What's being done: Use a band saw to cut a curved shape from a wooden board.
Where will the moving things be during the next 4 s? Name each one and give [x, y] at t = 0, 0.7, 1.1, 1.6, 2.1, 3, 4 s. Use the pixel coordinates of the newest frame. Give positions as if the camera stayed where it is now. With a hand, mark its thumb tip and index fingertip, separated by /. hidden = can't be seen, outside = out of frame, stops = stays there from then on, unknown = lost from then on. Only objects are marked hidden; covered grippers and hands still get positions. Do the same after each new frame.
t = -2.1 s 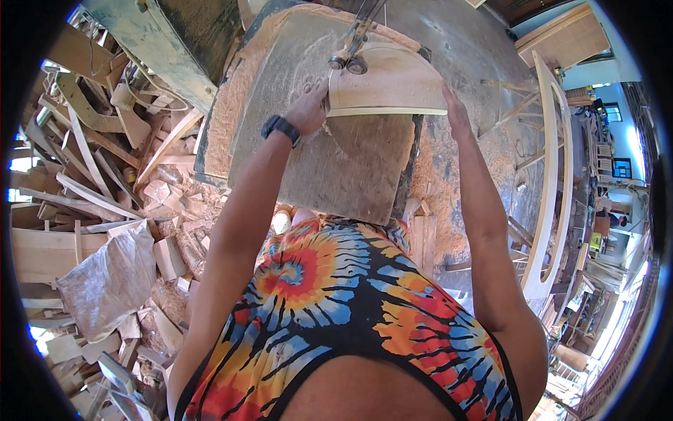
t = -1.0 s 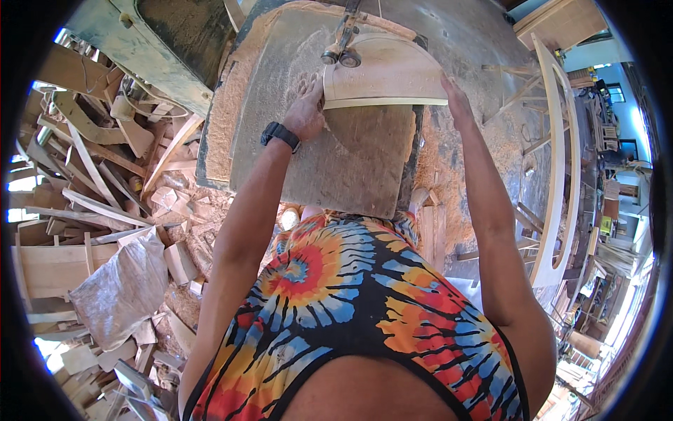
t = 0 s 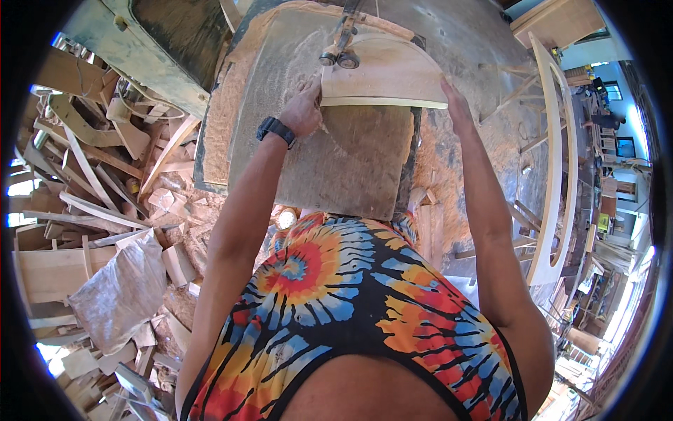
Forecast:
left hand: [312, 111]/[327, 73] [313, 109]/[325, 72] [314, 103]/[327, 68] [316, 102]/[328, 69] [311, 98]/[328, 69] [312, 95]/[329, 71] [315, 85]/[331, 67]
right hand: [442, 79]/[446, 81] [445, 86]/[444, 85] [444, 87]/[446, 88] [446, 90]/[446, 92] [436, 104]/[444, 89] [421, 118]/[441, 80] [418, 116]/[439, 78]

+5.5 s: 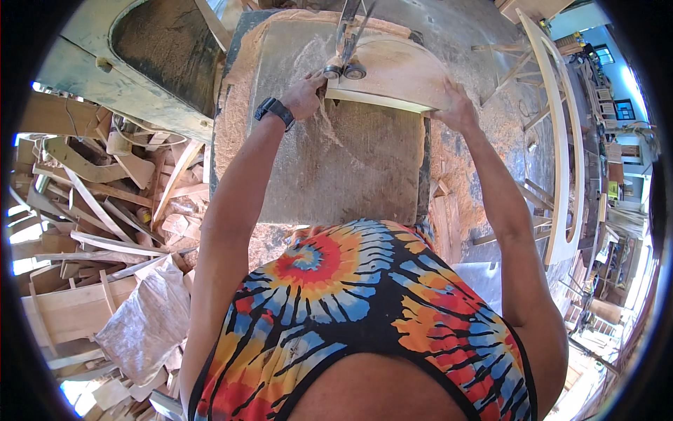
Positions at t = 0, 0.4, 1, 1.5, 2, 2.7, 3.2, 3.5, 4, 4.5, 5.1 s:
semicircular wooden board: [391, 75] [393, 74] [392, 65] [396, 57] [392, 58] [441, 147] [437, 179] [431, 181] [417, 188] [405, 216] [365, 218]
curved wooden arch strip: [397, 40] [401, 41] [400, 34] [407, 29] [403, 28] [467, 130] [467, 165] [468, 164] [463, 177] [445, 187] [404, 164]
left hand: [315, 95]/[335, 76] [313, 94]/[332, 78] [314, 80]/[333, 67] [242, 106]/[234, 81] [207, 263]/[191, 249] [135, 162]/[128, 152] [75, 74]/[56, 91] [57, 127]/[50, 121] [391, 238]/[394, 236] [400, 250]/[397, 246] [369, 254]/[372, 253]
right hand: [427, 115]/[447, 78] [429, 112]/[447, 75] [428, 102]/[446, 66] [435, 90]/[444, 60] [433, 69]/[424, 69] [469, 184]/[462, 179] [460, 224]/[451, 216] [441, 232]/[440, 217] [433, 241]/[436, 235] [446, 259]/[435, 253] [422, 258]/[430, 237]

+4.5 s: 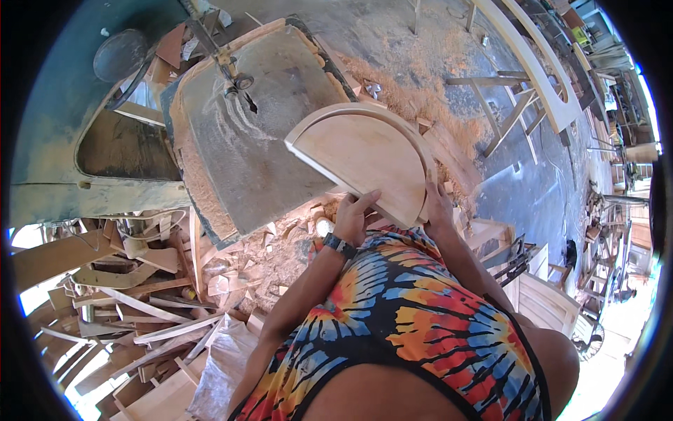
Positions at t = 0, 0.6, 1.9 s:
semicircular wooden board: [366, 160] [323, 181] [458, 144]
curved wooden arch strip: [387, 115] [328, 119] [534, 66]
left hand: [375, 191]/[375, 190] [342, 208]/[350, 207] [470, 156]/[462, 157]
right hand: [429, 176]/[421, 178] [393, 185]/[398, 165] [518, 146]/[537, 135]

